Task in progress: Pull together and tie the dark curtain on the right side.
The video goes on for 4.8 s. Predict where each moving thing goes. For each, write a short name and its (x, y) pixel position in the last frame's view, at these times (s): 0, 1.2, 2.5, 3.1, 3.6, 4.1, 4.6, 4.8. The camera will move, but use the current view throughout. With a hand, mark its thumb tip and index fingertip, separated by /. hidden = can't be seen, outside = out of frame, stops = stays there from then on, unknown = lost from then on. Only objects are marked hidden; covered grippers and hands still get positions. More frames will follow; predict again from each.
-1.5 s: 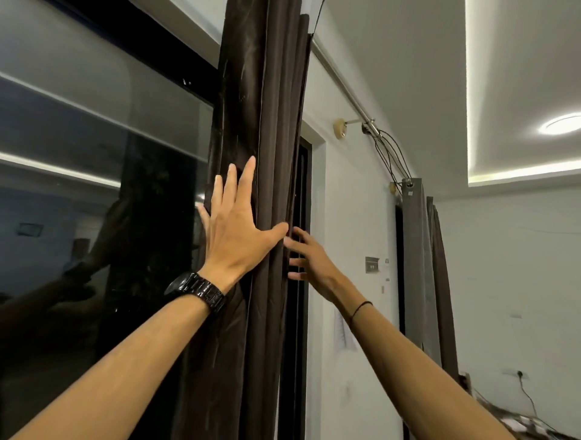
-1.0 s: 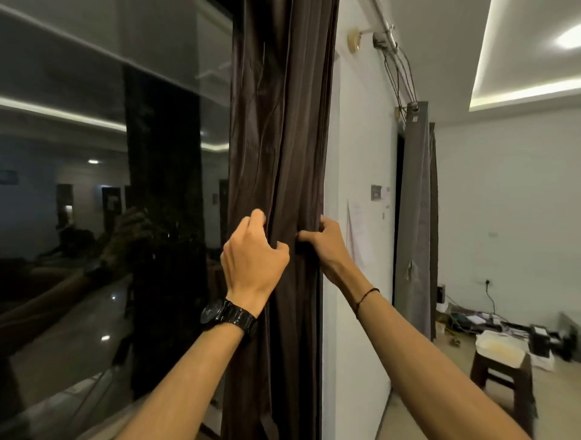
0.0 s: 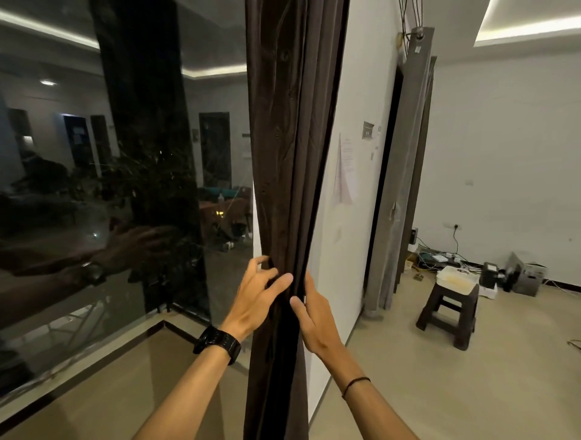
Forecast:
dark brown curtain: (287, 218) (293, 224) (304, 229) (300, 230) (300, 232) (295, 227) (299, 231) (299, 231)
left hand: (292, 274)/(296, 280) (290, 318)/(301, 285) (313, 287)/(315, 279) (305, 282)/(292, 271) (301, 271)/(280, 271) (293, 300)/(286, 301) (301, 312)/(304, 312) (298, 305)/(303, 308)
right hand: (288, 293)/(295, 265) (297, 313)/(294, 280) (306, 307)/(294, 296) (313, 284)/(298, 278) (313, 280)/(309, 281) (308, 294)/(304, 291) (303, 304)/(303, 300) (305, 312)/(300, 309)

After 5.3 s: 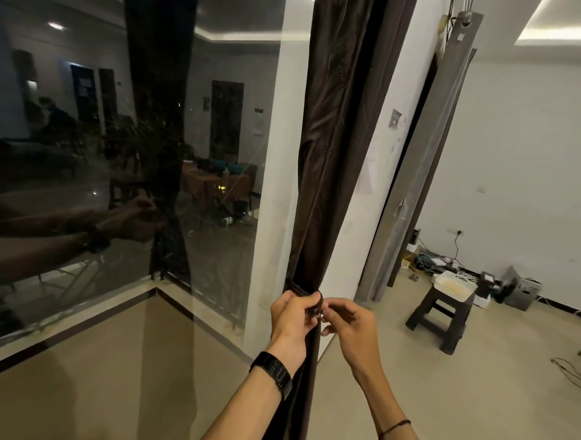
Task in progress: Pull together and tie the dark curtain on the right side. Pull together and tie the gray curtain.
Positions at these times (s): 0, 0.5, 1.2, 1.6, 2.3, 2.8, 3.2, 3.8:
dark brown curtain: (320, 213) (325, 221) (326, 211) (332, 214) (341, 189) (332, 169) (314, 180) hidden
left hand: (319, 298)/(315, 299) (318, 294)/(317, 292) (309, 308)/(305, 307) (311, 309)/(306, 311) (320, 301)/(322, 312) (332, 272)/(334, 278) (446, 207)/(445, 176) (478, 165)/(481, 136)
right hand: (327, 310)/(322, 300) (336, 294)/(326, 291) (312, 321)/(309, 302) (319, 307)/(317, 300) (333, 307)/(325, 288) (354, 280)/(356, 257) (480, 217)/(495, 191) (511, 163)/(529, 144)

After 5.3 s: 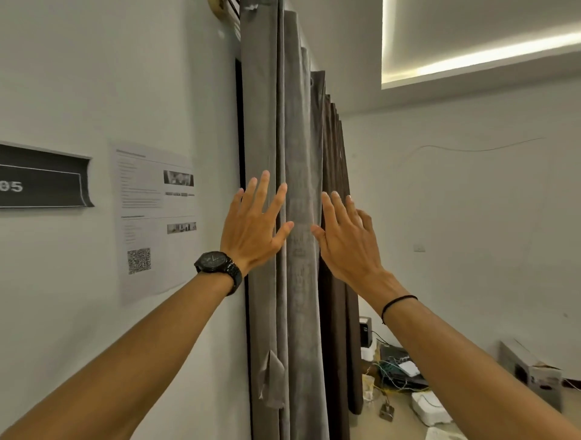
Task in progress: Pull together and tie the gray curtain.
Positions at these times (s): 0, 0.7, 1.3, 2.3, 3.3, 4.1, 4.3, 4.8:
gray curtain: (286, 236) (289, 185) (292, 174) (292, 154) (288, 153) (281, 205) (289, 221) (284, 257)
left hand: (289, 223)/(280, 186) (292, 177)/(286, 151) (269, 149)/(258, 125) (279, 137)/(256, 108) (283, 146)/(259, 120) (280, 182)/(270, 154) (279, 202)/(266, 166) (276, 253)/(282, 215)
right hand: (315, 225)/(328, 197) (307, 182)/(314, 167) (271, 152)/(272, 155) (282, 101)/(281, 122) (295, 123)/(291, 120) (280, 188)/(285, 194) (294, 200)/(306, 180) (291, 246)/(284, 243)

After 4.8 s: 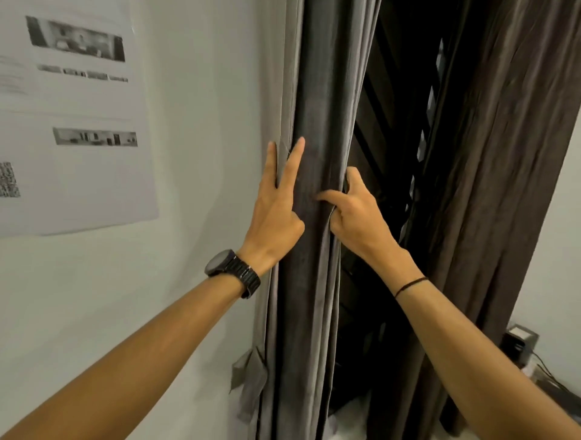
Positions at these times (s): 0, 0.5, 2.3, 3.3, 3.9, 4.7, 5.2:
gray curtain: (309, 222) (294, 259) (298, 274) (292, 310) (294, 324) (287, 310) (287, 300)
left hand: (290, 213)/(300, 135) (291, 274)/(296, 221) (285, 335)/(290, 329) (287, 333)/(264, 328) (292, 372)/(292, 385) (298, 347)/(303, 342) (288, 353)/(290, 347)
right hand: (334, 204)/(322, 196) (262, 347)/(277, 301) (324, 386)/(306, 390) (311, 324)/(307, 328) (307, 335)/(310, 342) (302, 364)/(298, 362) (302, 359)/(296, 353)

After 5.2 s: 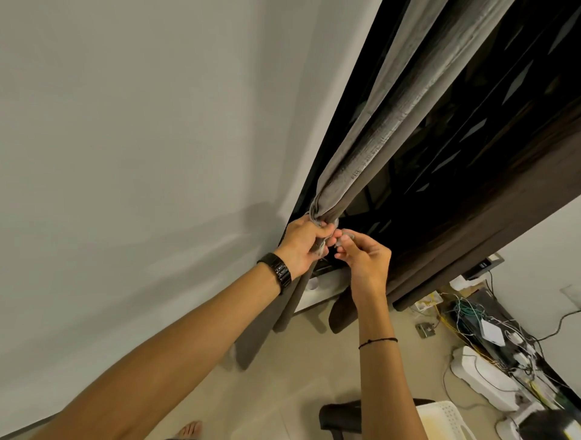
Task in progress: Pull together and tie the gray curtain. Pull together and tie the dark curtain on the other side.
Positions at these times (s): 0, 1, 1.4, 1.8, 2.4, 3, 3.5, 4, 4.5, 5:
gray curtain: (345, 177) (345, 172) (363, 176) (351, 186) (327, 180) (305, 210) (320, 201) (364, 154) (364, 154) hidden
dark brown curtain: (472, 195) (472, 195) (472, 195) (472, 195) (472, 195) (472, 195) (472, 195) (472, 195) (472, 195) outside
left hand: (333, 230)/(333, 225) (320, 229)/(322, 233) (313, 243)/(325, 241) (314, 239)/(311, 250) (296, 242)/(302, 238) (278, 228)/(271, 231) (298, 221)/(291, 223) (449, 171)/(463, 135) outside outside
right hand: (346, 240)/(341, 233) (330, 228)/(323, 226) (332, 240)/(319, 242) (316, 238)/(313, 243) (308, 246)/(299, 240) (316, 247)/(309, 251) (328, 242)/(324, 237) (456, 187)/(475, 156) outside outside

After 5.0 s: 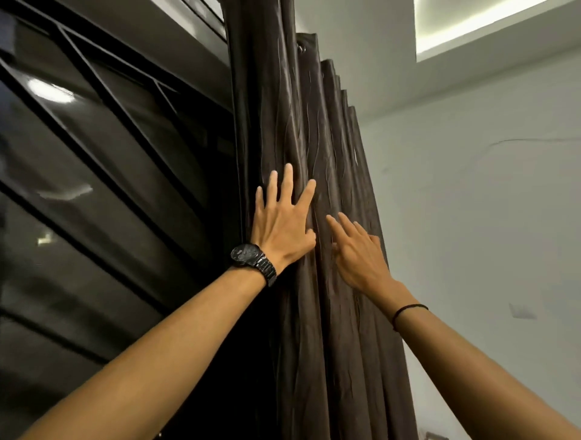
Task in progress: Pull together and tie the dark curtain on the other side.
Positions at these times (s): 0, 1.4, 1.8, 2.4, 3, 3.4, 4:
dark brown curtain: (295, 236) (295, 174) (293, 170) (267, 173) (248, 270) (259, 285) (256, 300)
left hand: (310, 228)/(309, 180) (296, 148)/(270, 115) (299, 144)/(275, 121) (278, 150)/(259, 124) (254, 321)/(237, 308) (250, 317)/(245, 323) (284, 319)/(262, 316)
right hand: (335, 247)/(331, 216) (318, 175)/(315, 178) (294, 139)/(298, 151) (254, 122)/(253, 125) (284, 341)/(284, 297) unknown

